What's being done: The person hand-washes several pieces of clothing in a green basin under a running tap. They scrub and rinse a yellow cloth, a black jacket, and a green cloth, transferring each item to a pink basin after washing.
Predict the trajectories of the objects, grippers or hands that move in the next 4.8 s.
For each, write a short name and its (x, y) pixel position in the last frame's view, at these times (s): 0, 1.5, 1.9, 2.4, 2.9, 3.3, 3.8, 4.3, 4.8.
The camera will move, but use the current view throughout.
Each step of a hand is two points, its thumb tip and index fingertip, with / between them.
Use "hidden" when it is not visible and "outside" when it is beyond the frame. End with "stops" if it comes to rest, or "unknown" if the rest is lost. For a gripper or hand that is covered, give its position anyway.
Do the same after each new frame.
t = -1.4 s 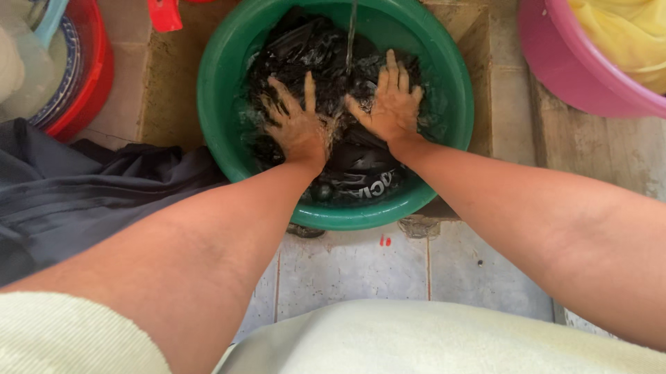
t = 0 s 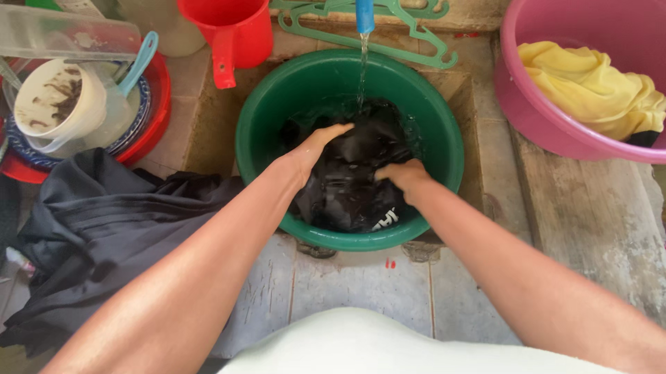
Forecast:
black jacket with white lettering: (352, 166) (348, 158) (347, 159) (358, 159) (349, 157) (363, 156) (373, 160) (352, 160) (349, 163)
left hand: (347, 126)/(348, 139) (340, 136)/(309, 110) (333, 131)/(307, 102) (328, 127)/(326, 135) (330, 142)/(336, 162) (317, 131)/(288, 82) (340, 184)/(323, 161) (297, 98)/(266, 86) (314, 110)/(305, 87)
right hand: (377, 175)/(384, 169) (334, 167)/(360, 109) (359, 156)/(355, 109) (358, 149)/(364, 116) (361, 187)/(365, 151) (430, 164)/(416, 118) (454, 171)/(434, 137) (441, 129)/(429, 86) (388, 120)/(407, 108)

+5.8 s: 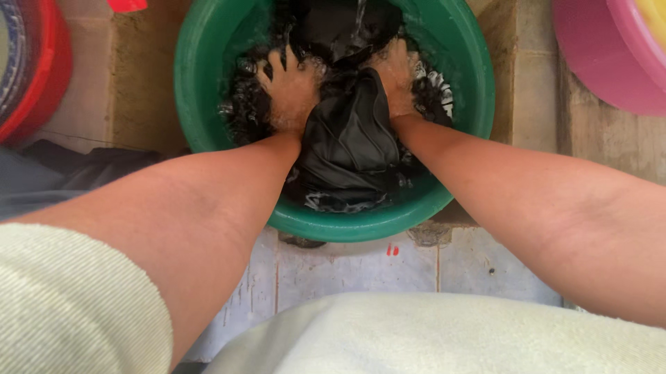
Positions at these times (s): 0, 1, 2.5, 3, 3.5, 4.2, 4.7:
black jacket with white lettering: (343, 112) (346, 106) (344, 117) (342, 107) (341, 113) (385, 121) (376, 106)
left hand: (311, 73)/(309, 62) (328, 148)/(302, 121) (351, 115)/(318, 44) (335, 126)/(308, 50) (318, 108)/(317, 67) (334, 147)/(311, 57) (311, 89)/(309, 71)
right hand: (371, 69)/(377, 50) (334, 170)/(375, 102) (368, 95)/(392, 62) (358, 132)/(388, 73) (366, 134)/(380, 83) (467, 68)/(413, 62) (470, 38)/(433, 50)

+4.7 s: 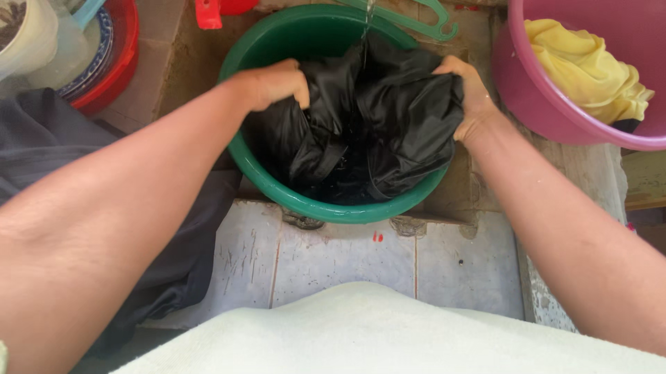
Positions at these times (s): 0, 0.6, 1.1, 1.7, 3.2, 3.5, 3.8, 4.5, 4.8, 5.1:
black jacket with white lettering: (359, 119) (347, 123) (338, 125) (335, 140) (357, 131) (339, 137) (338, 106) (351, 127) (365, 93) (304, 109)
left hand: (303, 102)/(303, 89) (295, 103)/(288, 87) (338, 114)/(308, 66) (329, 104)/(305, 58) (310, 152)/(300, 136) (308, 110)/(315, 103) (320, 66)/(326, 52) (301, 84)/(291, 80) (277, 56)/(292, 117) (294, 70)/(345, 88)
right hand: (434, 66)/(407, 75) (352, 111)/(349, 73) (355, 119)/(353, 86) (348, 114)/(355, 93) (362, 171)/(361, 134) (354, 166)/(367, 81) (307, 137)/(320, 71) (452, 71)/(427, 56) (471, 7)/outside (343, 66)/(322, 66)

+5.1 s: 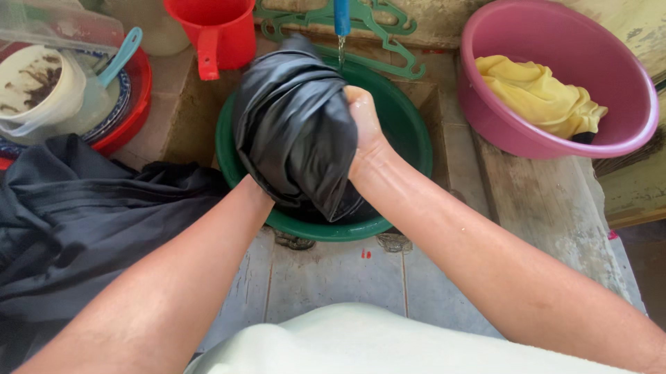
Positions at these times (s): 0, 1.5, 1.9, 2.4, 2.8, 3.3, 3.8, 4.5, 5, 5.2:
black jacket with white lettering: (300, 130) (316, 158) (321, 161) (332, 152) (322, 149) (327, 158) (329, 152) (323, 158) (331, 152) (335, 154)
left hand: (291, 102)/(333, 116) (331, 156)/(313, 133) (333, 153)/(317, 133) (327, 151)/(320, 158) (312, 89)/(335, 100) (299, 114)/(308, 130) (348, 174)/(324, 136) (314, 99)/(312, 101) (312, 116)/(304, 106) (342, 144)/(329, 84)
right hand: (327, 92)/(311, 92) (337, 163)/(359, 134) (347, 173)/(359, 137) (363, 161)/(380, 153) (308, 122)/(303, 106) (350, 120)/(353, 130) (366, 128)/(380, 123) (342, 150)/(350, 126) (392, 103)/(377, 104) (366, 106)/(354, 106)

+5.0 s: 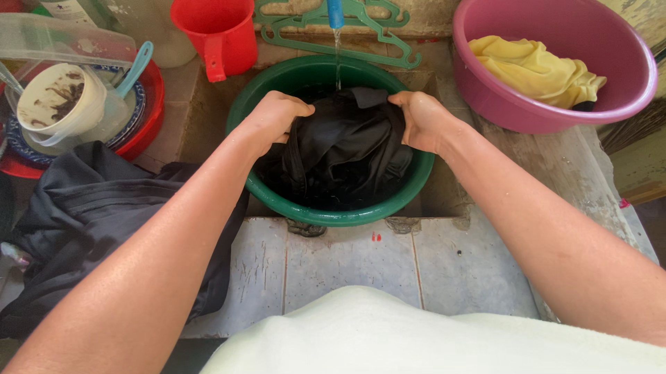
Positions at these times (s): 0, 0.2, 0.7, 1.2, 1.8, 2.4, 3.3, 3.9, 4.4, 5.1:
black jacket with white lettering: (335, 148) (339, 148) (319, 137) (327, 146) (330, 148) (329, 148) (329, 140) (326, 128) (329, 145) (330, 149)
left hand: (314, 113)/(307, 105) (344, 138)/(329, 82) (279, 54)/(291, 62) (257, 85)/(257, 94) (339, 143)/(317, 116) (333, 147)/(321, 124) (344, 113)/(345, 116) (262, 40)/(266, 42) (325, 151)/(296, 116) (328, 175)/(308, 146)
right hand: (391, 96)/(377, 99) (366, 99)/(354, 101) (339, 166)/(359, 132) (393, 110)/(395, 105) (358, 132)/(369, 117) (363, 146)/(367, 132) (349, 93)/(342, 89) (361, 115)/(364, 96) (358, 168)/(359, 114) (367, 196)/(352, 171)

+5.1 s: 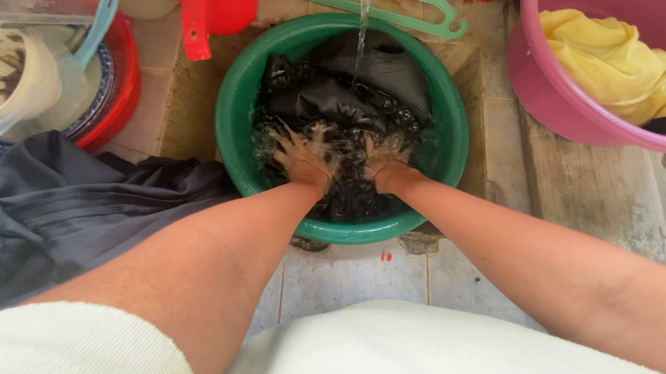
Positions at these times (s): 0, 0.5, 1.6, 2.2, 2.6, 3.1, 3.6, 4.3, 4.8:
black jacket with white lettering: (346, 125) (350, 133) (359, 143) (347, 144) (346, 135) (343, 142) (346, 139) (376, 100) (346, 78)
left hand: (342, 159)/(320, 123) (341, 181)/(314, 136) (347, 101)/(339, 112) (339, 146)/(334, 113) (314, 152)/(323, 108) (321, 145)/(326, 113) (378, 174)/(359, 110) outside outside
right hand: (383, 180)/(368, 149) (391, 175)/(391, 132) (377, 88)/(388, 87) (372, 149)/(360, 122) (373, 131)/(369, 110) (361, 134)/(365, 118) (354, 60)/(331, 56) (373, 203)/(426, 101) (388, 103)/(385, 96)

